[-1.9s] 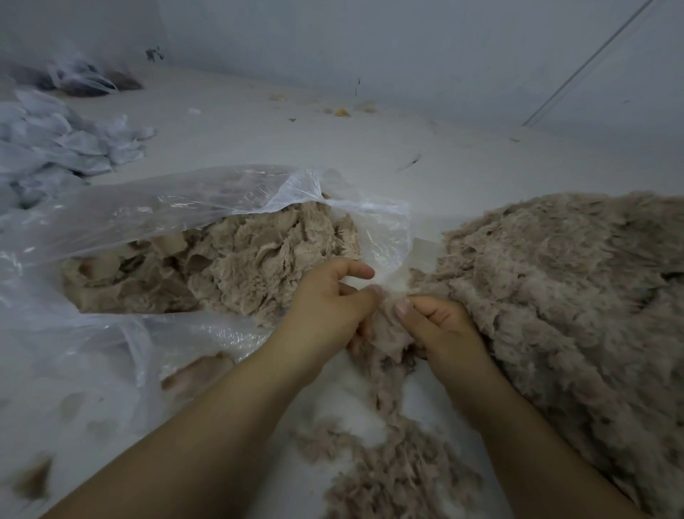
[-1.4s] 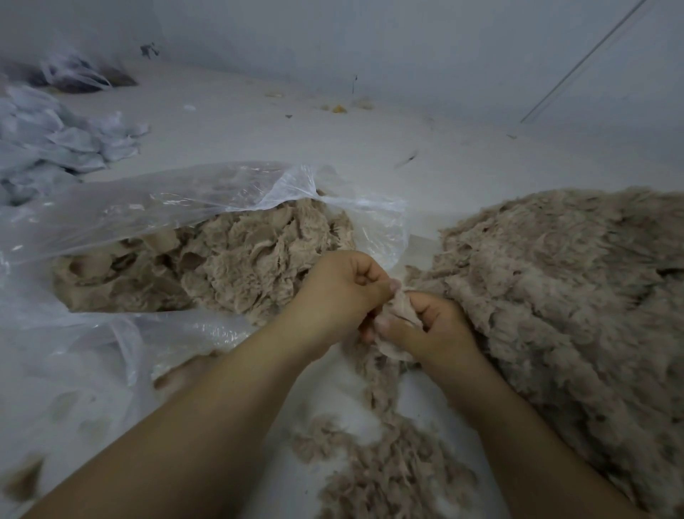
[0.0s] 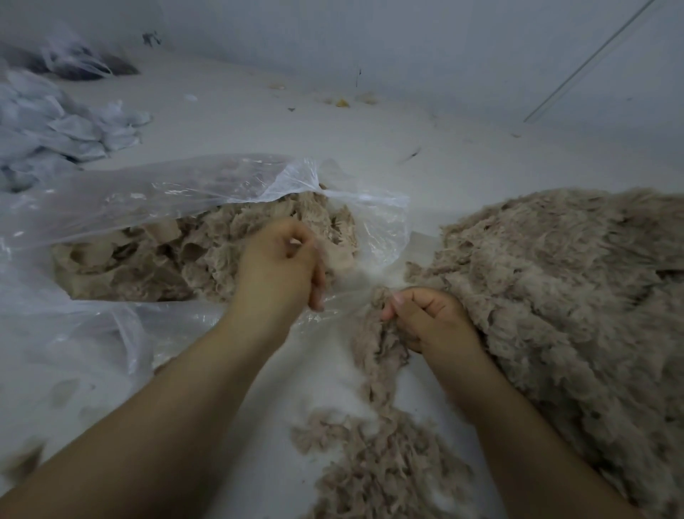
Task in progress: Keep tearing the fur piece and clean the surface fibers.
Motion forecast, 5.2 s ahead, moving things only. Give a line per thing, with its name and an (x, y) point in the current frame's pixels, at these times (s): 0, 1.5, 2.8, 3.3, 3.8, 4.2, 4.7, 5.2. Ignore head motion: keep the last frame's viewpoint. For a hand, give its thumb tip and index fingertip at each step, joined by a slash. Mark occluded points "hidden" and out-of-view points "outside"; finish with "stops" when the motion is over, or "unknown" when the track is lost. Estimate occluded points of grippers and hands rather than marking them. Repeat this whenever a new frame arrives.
beige fur piece: (333, 259) (288, 222) stops
beige fur piece: hidden (378, 325) (365, 334) (379, 316) (368, 312) (382, 307) (384, 319) (375, 310)
ragged brown fur strip: (379, 358) (383, 373) stops
left hand: (307, 248)/(314, 254) (358, 304)/(382, 293) (379, 296)/(382, 298) (372, 309)/(346, 318) (358, 290)/(362, 293) (361, 323)/(355, 330) (377, 318)/(380, 315) (362, 295)/(376, 289)
right hand: (393, 295)/(386, 318) (385, 292)/(378, 315) (369, 311)/(368, 315) (385, 297)/(388, 309) (379, 303)/(383, 318) (388, 294)/(402, 318) (386, 300)/(385, 314) (381, 300)/(374, 318)

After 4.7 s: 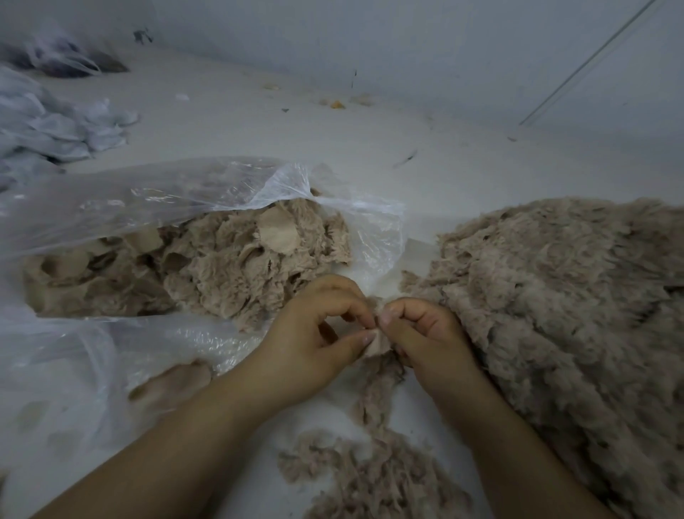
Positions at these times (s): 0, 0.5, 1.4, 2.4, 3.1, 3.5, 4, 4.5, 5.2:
beige fur piece: (377, 337) (368, 327) hidden (256, 274) stops
beige fur piece: hidden hidden hidden hidden (358, 302) (364, 297) (361, 295) (375, 325) (382, 348)
ragged brown fur strip: (377, 392) (379, 393) (380, 367) (374, 385) (344, 367) (343, 367) (342, 366) (334, 389) (322, 405)
left hand: (370, 334)/(373, 331) (355, 309)/(369, 303) (254, 285)/(254, 288) (369, 305)/(386, 302) (348, 289)/(350, 270) (353, 292)/(351, 259) (348, 292)/(353, 258) (358, 325)/(379, 270) (383, 335)/(379, 299)
right hand: (380, 314)/(379, 330) (374, 314)/(367, 333) (404, 298)/(394, 305) (384, 302)/(377, 288) (388, 310)/(400, 311) (378, 317)/(371, 326) (374, 321)/(374, 339) (393, 300)/(383, 310) (390, 299)/(381, 325)

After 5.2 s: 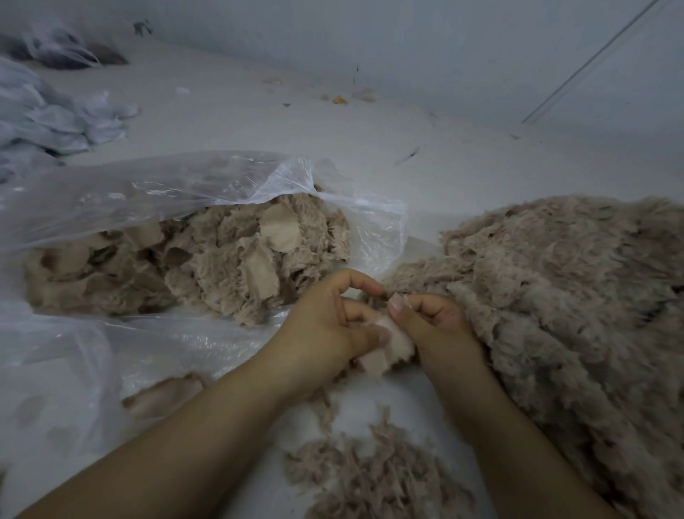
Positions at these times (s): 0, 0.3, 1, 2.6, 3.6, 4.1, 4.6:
beige fur piece: (385, 345) (357, 306) (367, 312) (299, 245) stops
beige fur piece: hidden hidden hidden hidden (370, 339) (369, 321) (370, 318)
ragged brown fur strip: (325, 401) (340, 370) (340, 370) (338, 373) hidden hidden hidden
left hand: (387, 331)/(382, 295) (346, 286)/(338, 280) (353, 291)/(360, 285) (226, 325)/(231, 329) (389, 359)/(362, 327) (347, 308)/(368, 304) (336, 299)/(359, 296)
right hand: (393, 296)/(384, 322) (390, 314)/(399, 315) (386, 301)/(397, 333) (361, 330)/(356, 322) (389, 296)/(368, 320) (376, 303)/(390, 349) (385, 316)/(399, 344)

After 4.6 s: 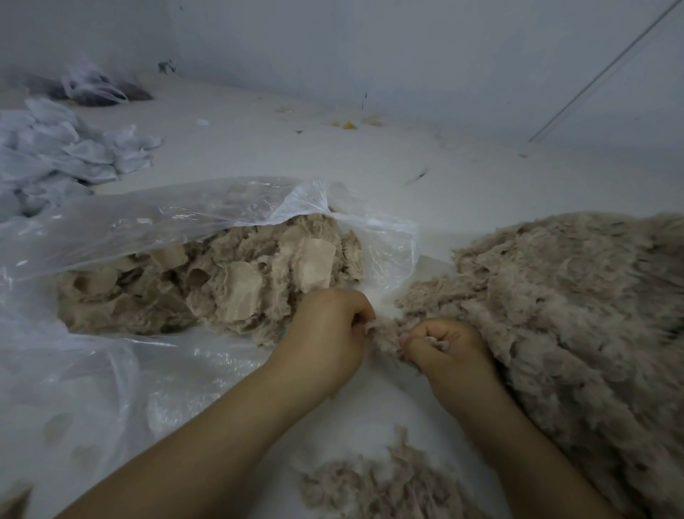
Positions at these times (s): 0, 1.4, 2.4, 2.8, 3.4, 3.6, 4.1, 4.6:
beige fur piece: (385, 337) (397, 335) (388, 339) (395, 350) (396, 335) (398, 343) (403, 339) (386, 317)
left hand: (351, 317)/(373, 315) (395, 325)/(393, 315) (376, 295)/(368, 329) (397, 311)/(390, 330) (387, 355)/(373, 361) (372, 375)/(349, 387) (412, 352)/(392, 338) (379, 300)/(375, 316)
right hand: (400, 334)/(414, 363) (406, 321)/(402, 353) (395, 329)/(417, 364) (388, 324)/(390, 358) (406, 319)/(411, 354) (408, 321)/(412, 352) (399, 324)/(404, 357) (401, 325)/(408, 353)

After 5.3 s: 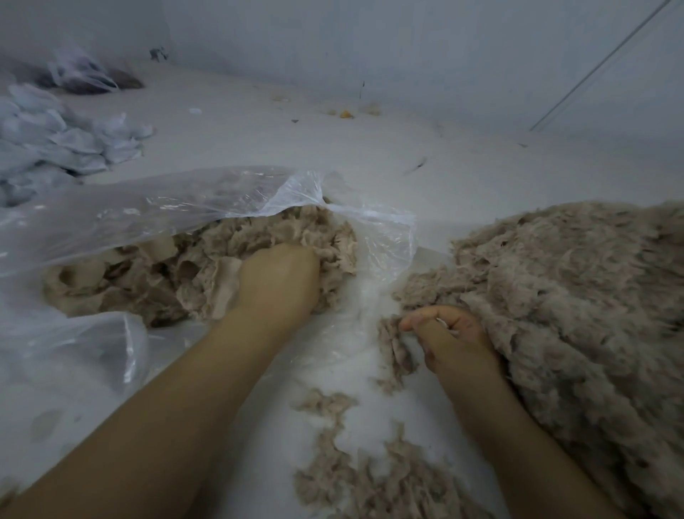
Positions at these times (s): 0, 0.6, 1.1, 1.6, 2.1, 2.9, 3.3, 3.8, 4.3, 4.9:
beige fur piece: (341, 283) (309, 263) (309, 263) (309, 263) (309, 263) (309, 263) (309, 263) (309, 263) (309, 263) hidden
beige fur piece: hidden hidden (409, 335) (419, 353) (405, 332) (399, 317) (407, 320) (412, 326) (401, 335) (355, 310)
left hand: (295, 266)/(302, 275) (394, 332)/(382, 337) (408, 331)/(405, 337) (411, 342)/(419, 347) (394, 320)/(407, 325) (378, 307)/(377, 298) (406, 319)/(392, 323) (416, 416)/(388, 425) (393, 316)/(395, 302) (298, 270)/(298, 287)
right hand: (413, 319)/(404, 329) (421, 318)/(412, 323) (413, 306)/(418, 330) (411, 310)/(404, 315) (414, 311)/(408, 314) (411, 310)/(418, 331) (409, 304)/(400, 325) (409, 304)/(410, 316) (398, 309)/(392, 333) (421, 296)/(420, 324)

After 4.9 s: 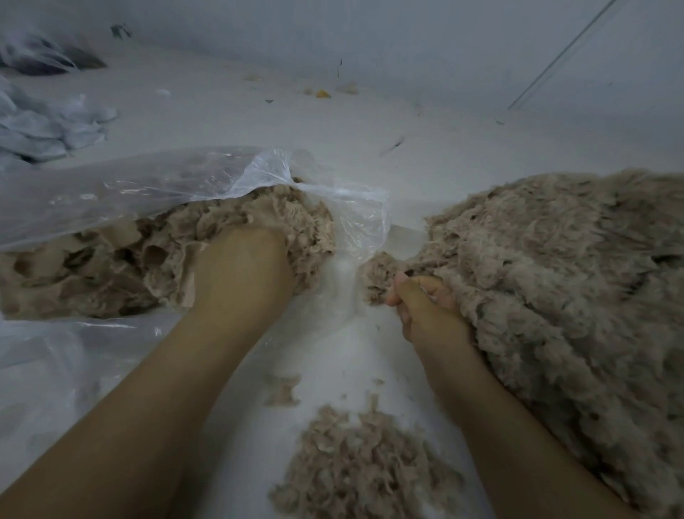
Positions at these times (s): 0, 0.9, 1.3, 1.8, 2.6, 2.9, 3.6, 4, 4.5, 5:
beige fur piece: (326, 289) (264, 259) stops
beige fur piece: (379, 277) (377, 285) (368, 291) (379, 292) (365, 295) (379, 315) (364, 292) (368, 301) (369, 296) (377, 289)
left hand: (270, 252)/(269, 269) (352, 270)/(363, 262) (359, 264)/(355, 280) (369, 284)/(375, 292) (348, 264)/(355, 273) (377, 285)/(386, 288) (350, 258)/(352, 272) (364, 263)/(371, 280) (351, 257)/(357, 272) (369, 329)/(369, 302)
right hand: (394, 274)/(393, 301) (388, 278)/(386, 286) (380, 281)/(377, 309) (383, 278)/(389, 285) (387, 282)/(392, 291) (380, 274)/(374, 277) (392, 273)/(391, 263) (380, 284)/(383, 303) (386, 285)/(382, 297) (401, 271)/(410, 300)

